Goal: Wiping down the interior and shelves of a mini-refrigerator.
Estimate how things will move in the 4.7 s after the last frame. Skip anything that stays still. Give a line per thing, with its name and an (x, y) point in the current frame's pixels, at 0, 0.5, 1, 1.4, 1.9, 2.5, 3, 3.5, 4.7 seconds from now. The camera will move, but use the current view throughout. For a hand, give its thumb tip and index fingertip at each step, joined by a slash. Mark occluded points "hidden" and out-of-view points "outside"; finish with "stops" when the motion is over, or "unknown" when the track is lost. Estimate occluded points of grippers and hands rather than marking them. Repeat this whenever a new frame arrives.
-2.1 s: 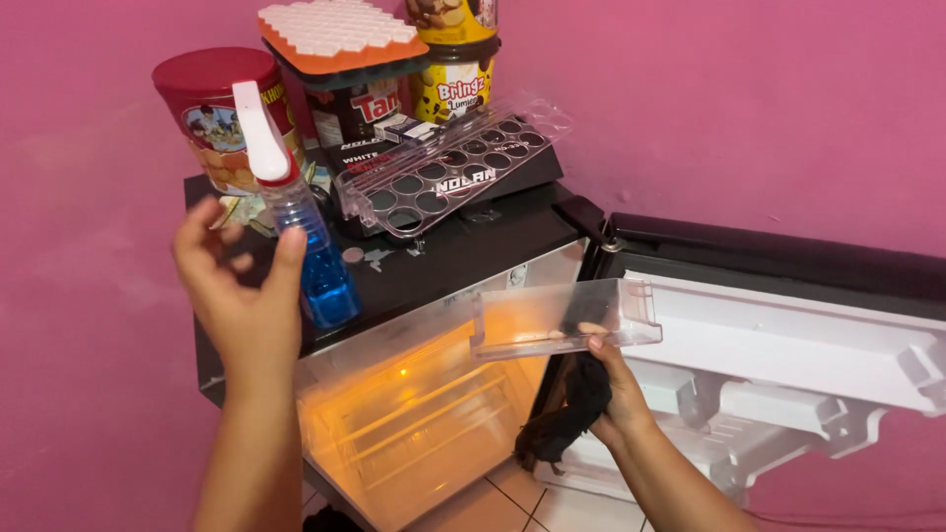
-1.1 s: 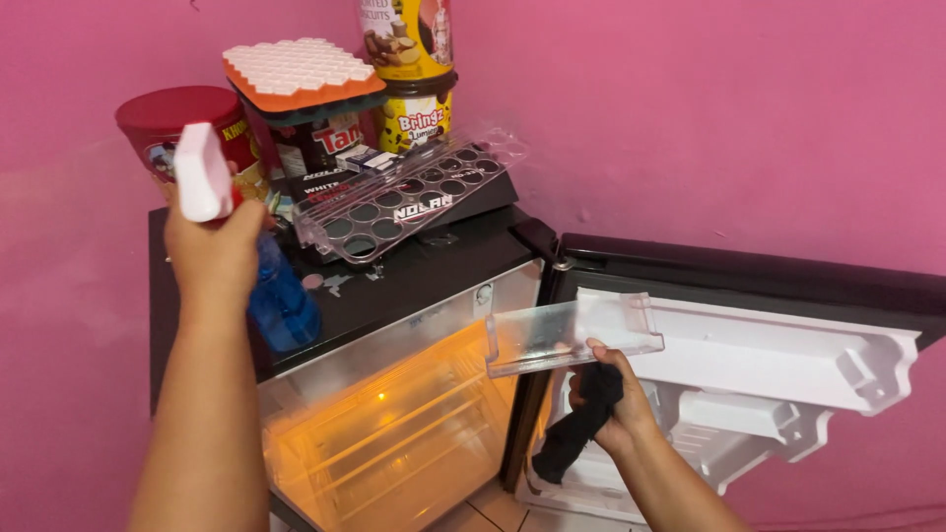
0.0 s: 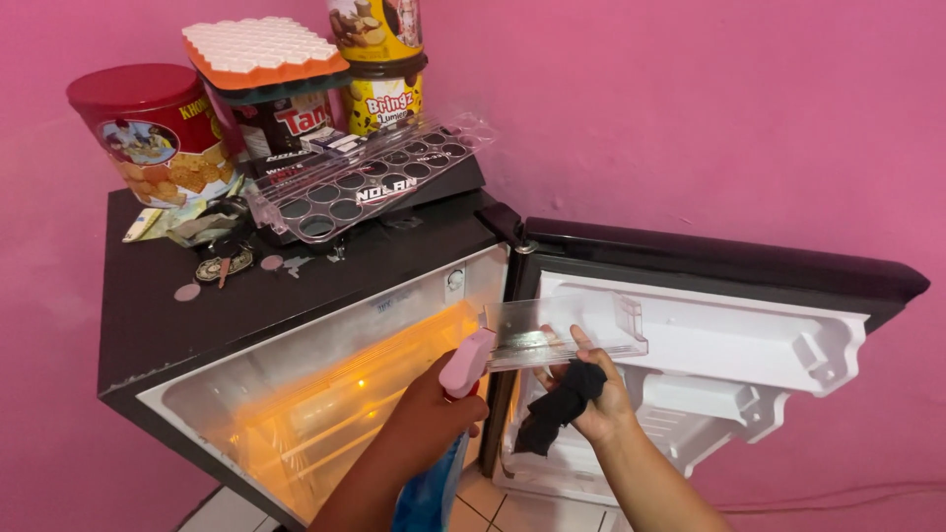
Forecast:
spray bottle with blue liquid: (439, 455) (460, 453) (511, 452) (496, 446) (436, 430) (287, 324) (204, 259) (210, 239) (201, 241)
clear plastic fridge shelf: (563, 330) (562, 330) (556, 330) (570, 326) (576, 327) (551, 318) (507, 281) (504, 251) (538, 315)
black cloth: (560, 403) (561, 405) (572, 399) (568, 404) (576, 400) (557, 391) (514, 357) (512, 331) (547, 386)
left hand: (481, 407)/(484, 368) (507, 400)/(504, 371) (566, 394)/(562, 367) (551, 387)/(547, 365) (474, 380)/(472, 348) (301, 268)/(289, 216) (198, 191)/(166, 156) (204, 170)/(135, 140) (406, 335)/(386, 312)
right hand: (579, 355)/(571, 327) (578, 357)/(572, 326) (575, 356)/(564, 328) (585, 354)/(576, 328) (592, 351)/(584, 323) (571, 342)/(560, 315) (528, 303)/(519, 274) (526, 270)/(517, 244) (559, 331)/(545, 313)

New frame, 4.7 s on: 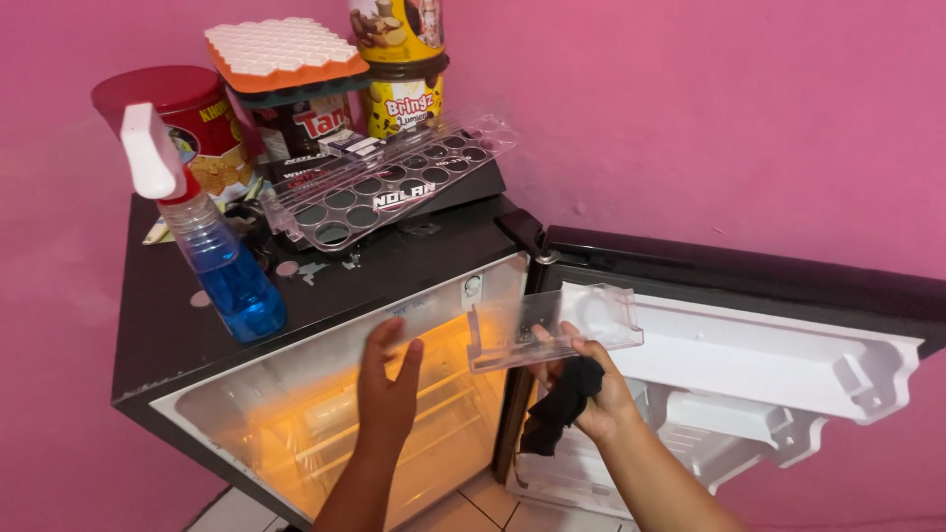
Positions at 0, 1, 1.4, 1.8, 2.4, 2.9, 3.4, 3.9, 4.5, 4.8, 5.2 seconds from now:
clear plastic fridge shelf: (554, 327) (517, 368) (505, 369) (495, 373) (510, 359) (524, 345) (520, 353) (510, 357) (535, 349) (542, 358) (558, 357)
black cloth: (562, 400) (573, 480) (573, 370) (551, 348) (524, 352) (485, 372) (517, 358) (509, 359) (487, 381) (491, 396) (502, 397)
left hand: (418, 344)/(398, 319) (460, 370)/(454, 359) (451, 378)/(446, 361) (453, 382)/(441, 362) (468, 384)/(444, 354) (462, 384)/(440, 355) (460, 377)/(446, 351) (456, 368)/(443, 350) (470, 364)/(461, 346) (471, 367)/(467, 351) (483, 359)/(478, 340)
right hand: (576, 345)/(562, 324) (555, 389)/(559, 417) (632, 308)/(615, 303) (568, 337)/(576, 323) (529, 378)/(521, 357) (471, 427)/(454, 406) (532, 383)/(524, 362) (516, 386)/(514, 366) (474, 393)/(470, 365) (476, 400)/(471, 392) (497, 412)/(486, 393)

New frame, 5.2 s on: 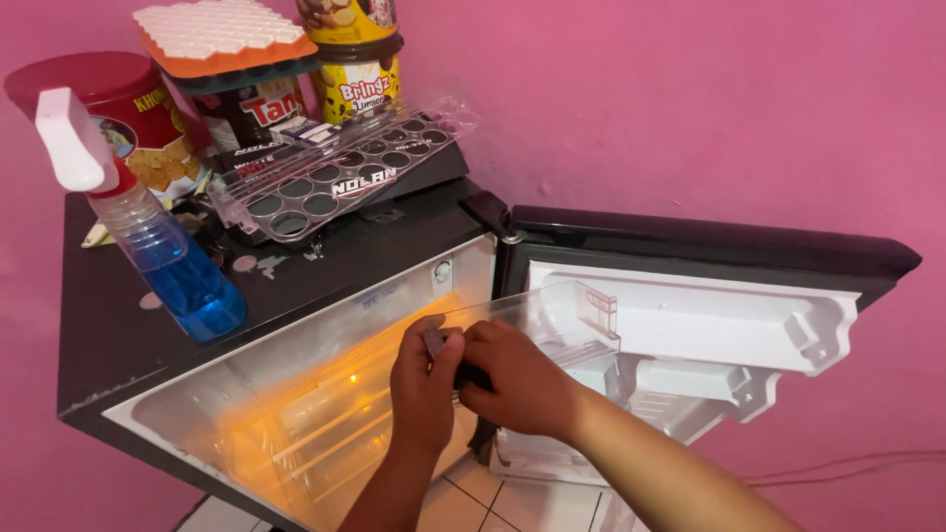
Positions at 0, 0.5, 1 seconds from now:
clear plastic fridge shelf: (525, 332) (519, 333) (506, 348)
black cloth: (471, 375) (465, 403) (504, 351)
right hand: (467, 391)/(455, 374) (485, 403)/(461, 407) (505, 355)/(509, 339)

